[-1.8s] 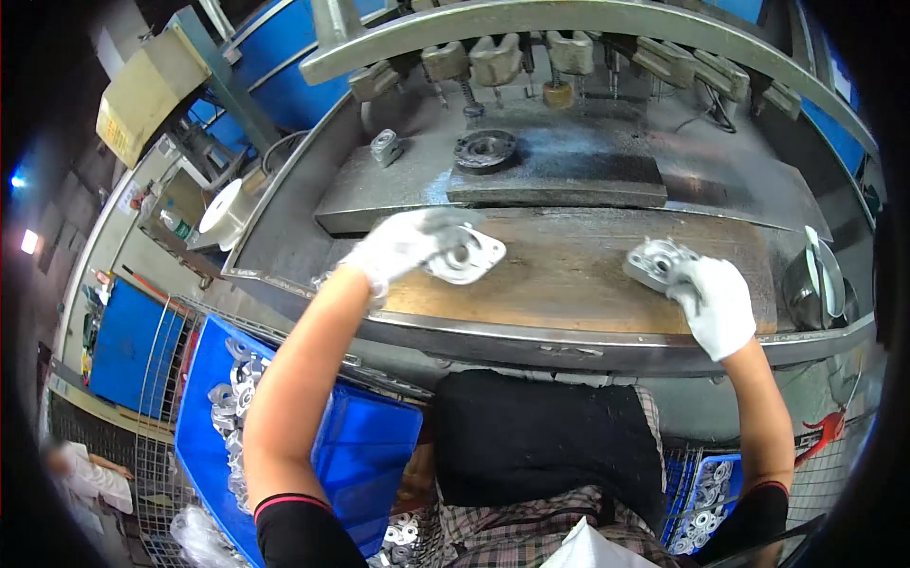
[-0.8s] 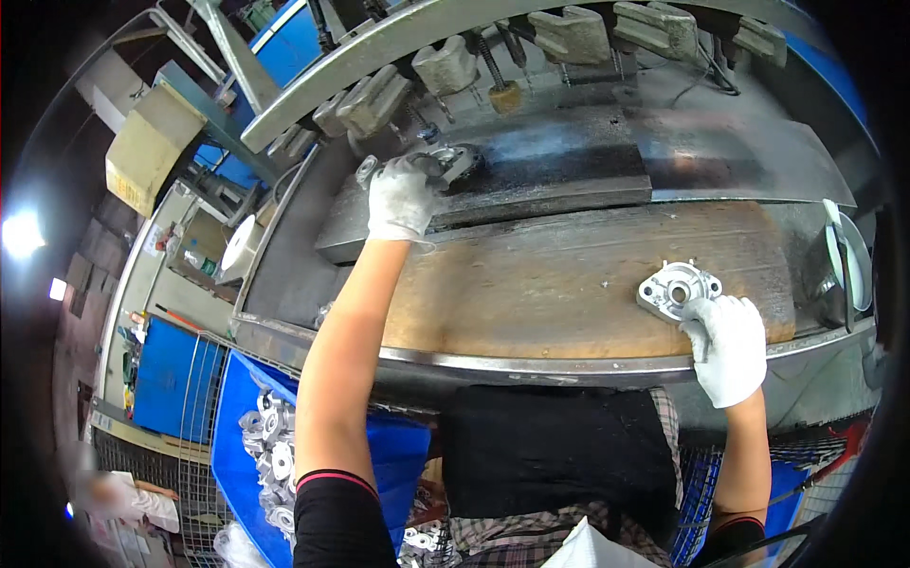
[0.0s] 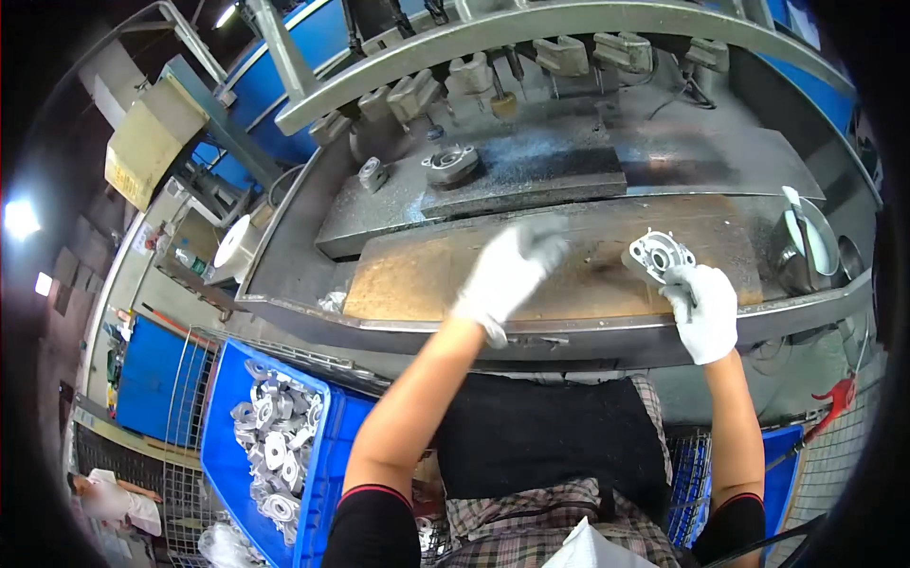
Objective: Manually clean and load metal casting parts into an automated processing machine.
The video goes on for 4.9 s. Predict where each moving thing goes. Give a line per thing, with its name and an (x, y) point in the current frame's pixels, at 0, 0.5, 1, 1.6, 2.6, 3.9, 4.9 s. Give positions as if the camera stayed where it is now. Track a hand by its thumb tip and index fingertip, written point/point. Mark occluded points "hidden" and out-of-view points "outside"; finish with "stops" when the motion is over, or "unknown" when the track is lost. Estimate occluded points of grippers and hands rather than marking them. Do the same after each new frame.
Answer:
silver metal flange casting: (660, 258) (559, 384) (532, 387) (511, 370) stops
red air blow gun: (836, 399) (836, 399) (845, 383) (809, 352) (572, 395) (544, 375) (548, 372)
left hand: (563, 248)/(554, 226) (541, 389)/(560, 347) (514, 368)/(526, 367) (486, 357)/(508, 356) (492, 359)/(507, 361) (502, 370)/(519, 351) (535, 387)/(527, 369)
right hand: (670, 293)/(674, 279) (623, 412)/(625, 387) (855, 384)/(865, 382) (811, 370)/(797, 370) (567, 409)/(591, 413) (541, 388)/(565, 393) (544, 385)/(567, 388)

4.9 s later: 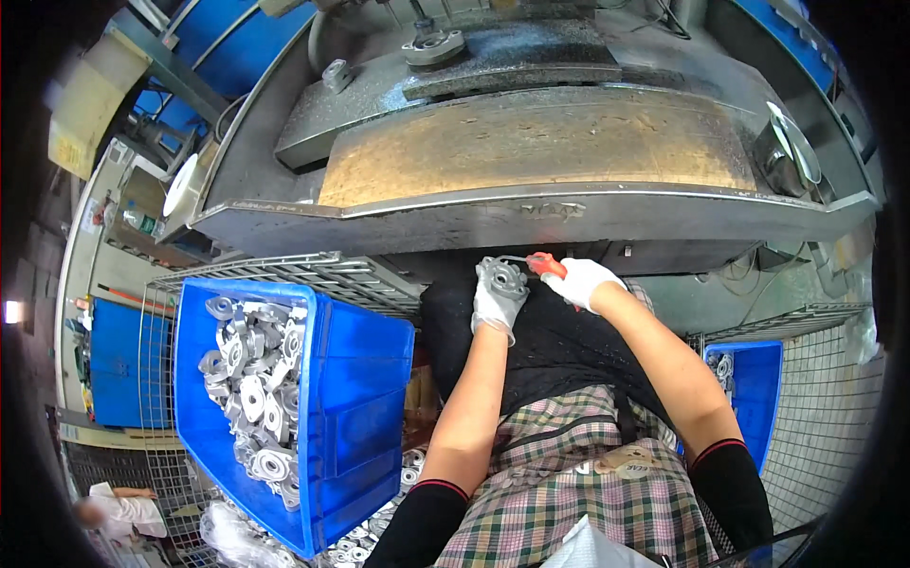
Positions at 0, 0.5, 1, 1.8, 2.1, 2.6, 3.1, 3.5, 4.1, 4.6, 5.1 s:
silver metal flange casting: (502, 278) (497, 279) (500, 277) (509, 281) (537, 289) (508, 152) (485, 96) (498, 154) (502, 152) (510, 149) (510, 153)
red air blow gun: (546, 266) (548, 286) (565, 300) (573, 304) (663, 298) (852, 281) (841, 294) (833, 303) stops
flat brush with white bristles: (788, 138) (788, 138) (788, 138) (788, 138) (788, 138) (788, 138) (788, 138) (797, 142) (816, 137) (820, 183) (735, 91)
left hand: (525, 290)/(513, 272) (475, 270)/(495, 263) (472, 264)/(499, 259) (480, 263)/(506, 258) (521, 260)/(551, 263) (506, 147)/(506, 106) (500, 95)/(485, 57) (513, 163)/(504, 129) (514, 161)/(505, 126) (523, 157)/(507, 128) (523, 159)/(508, 128)
right hand: (545, 278)/(565, 284) (550, 299)/(569, 297) (568, 314)/(585, 310) (575, 319)/(593, 317) (654, 319)/(661, 299) (838, 277)/(842, 274) (831, 257)/(848, 246) (795, 166)/(800, 150) (834, 157)/(835, 153) (838, 209)/(838, 201) (788, 120)/(780, 111)

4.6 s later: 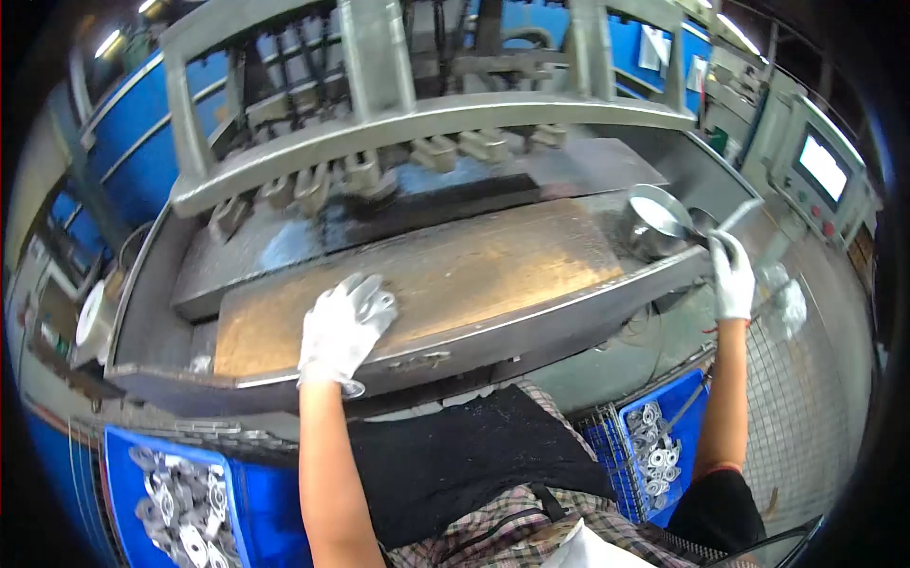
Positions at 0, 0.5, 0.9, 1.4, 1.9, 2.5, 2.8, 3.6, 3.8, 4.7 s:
flat brush with white bristles: (688, 233) (589, 185) (536, 144) (510, 129) (496, 115) (475, 123) (450, 140) hidden hidden hidden
right hand: (714, 244)/(713, 236) (644, 192)/(635, 185) (539, 136)/(533, 136) (549, 128)/(543, 129) (535, 114)/(527, 112) (496, 116)/(488, 117) (465, 135)/(474, 137) (404, 167)/(404, 160) (402, 181)/(409, 179) (450, 201)/(445, 188)

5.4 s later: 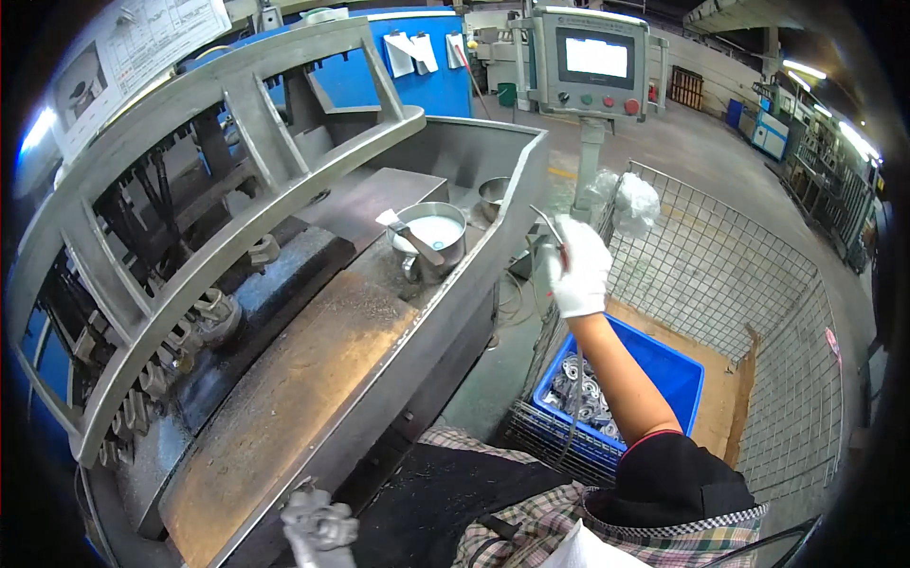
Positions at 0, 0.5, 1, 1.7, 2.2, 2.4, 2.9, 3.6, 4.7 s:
silver metal flange casting: (318, 517) (372, 518) (375, 516) (381, 508) stops
red air blow gun: (562, 253) (559, 249) (425, 496) (408, 503) (407, 498) (408, 495) (408, 497) (372, 504) (374, 499)
left hand: (278, 517)/(300, 491) (371, 512)/(369, 519) (352, 520)/(359, 506) (370, 509)/(360, 504) (399, 508)/(387, 503) (402, 509)/(386, 502) (400, 509)/(387, 503) (389, 516)/(375, 510) (374, 511)/(376, 494)
right hand: (549, 250)/(561, 224) (559, 272)/(558, 260) (432, 506)/(437, 485) (417, 511)/(425, 490) (419, 505)/(425, 485) (419, 502)/(427, 481) (419, 502)/(428, 482) (385, 506)/(395, 488) (388, 499)/(398, 483)

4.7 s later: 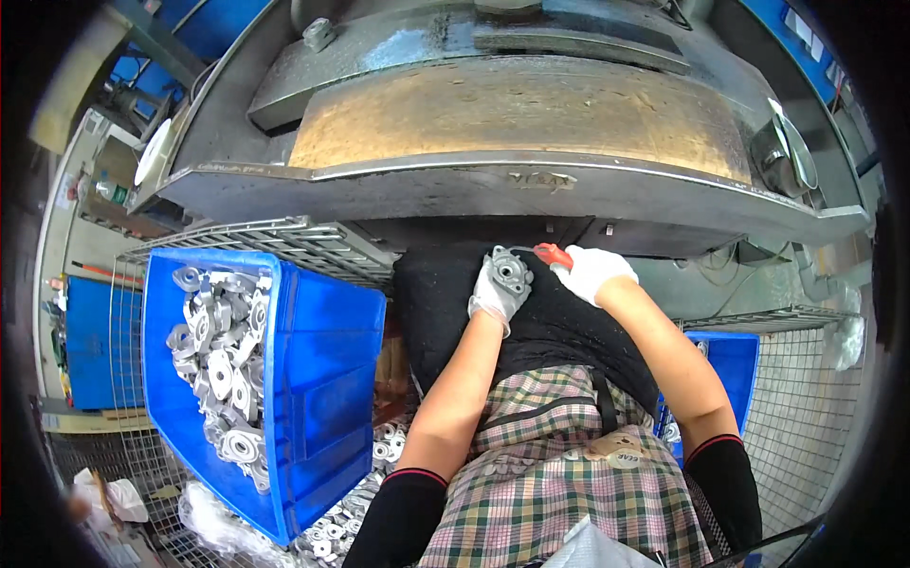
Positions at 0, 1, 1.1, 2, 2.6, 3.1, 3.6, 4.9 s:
silver metal flange casting: (508, 270) (505, 271) (511, 269) (673, 304) hidden hidden hidden hidden
silver metal flange casting: (508, 4) (508, 4) (508, 4) (508, 4) (508, 4) (508, 4) (419, 12) (664, 163)
silver metal flange casting: hidden hidden hidden hidden hidden (243, 440) (203, 249) (436, 6)
red air blow gun: (552, 256) (582, 262) (602, 261) (814, 306) stops
left hand: (504, 264)/(521, 254) (492, 255)/(513, 249) (491, 253)/(519, 251) (663, 307)/(681, 288) (250, 380)/(243, 348) (252, 448)/(235, 431) (200, 260)/(185, 233) (466, 7)/(457, 0)
right hand: (558, 269)/(573, 266) (590, 278)/(603, 270) (600, 280)/(612, 269) (687, 328)/(690, 298) (712, 346)/(720, 332) (648, 221)/(633, 203) (436, 10)/(437, 8) (691, 188)/(698, 171)

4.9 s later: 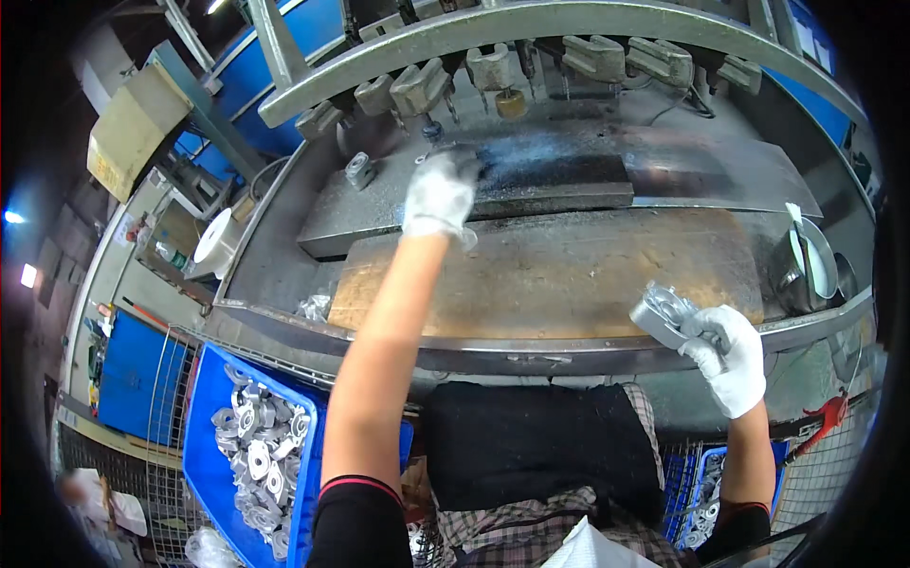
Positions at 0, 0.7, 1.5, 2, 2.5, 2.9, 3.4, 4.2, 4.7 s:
silver metal flange casting: (668, 318) (573, 414) (505, 392) (514, 384) stops
red air blow gun: (826, 416) (826, 416) (856, 373) (590, 414) (570, 406) (566, 408) (573, 400) (555, 391) (544, 386)
left hand: (481, 166)/(475, 154) (557, 412)/(570, 375) (486, 374)/(507, 372) (494, 372)/(507, 366) (530, 392)/(523, 383) (527, 394)/(517, 385) (527, 397)/(519, 384) stops
right hand: (686, 351)/(694, 335) (699, 401)/(707, 381) (850, 391)/(851, 380) (587, 431)/(604, 424) (566, 420)/(584, 416) (564, 422)/(582, 418) (572, 416)/(590, 414) unknown

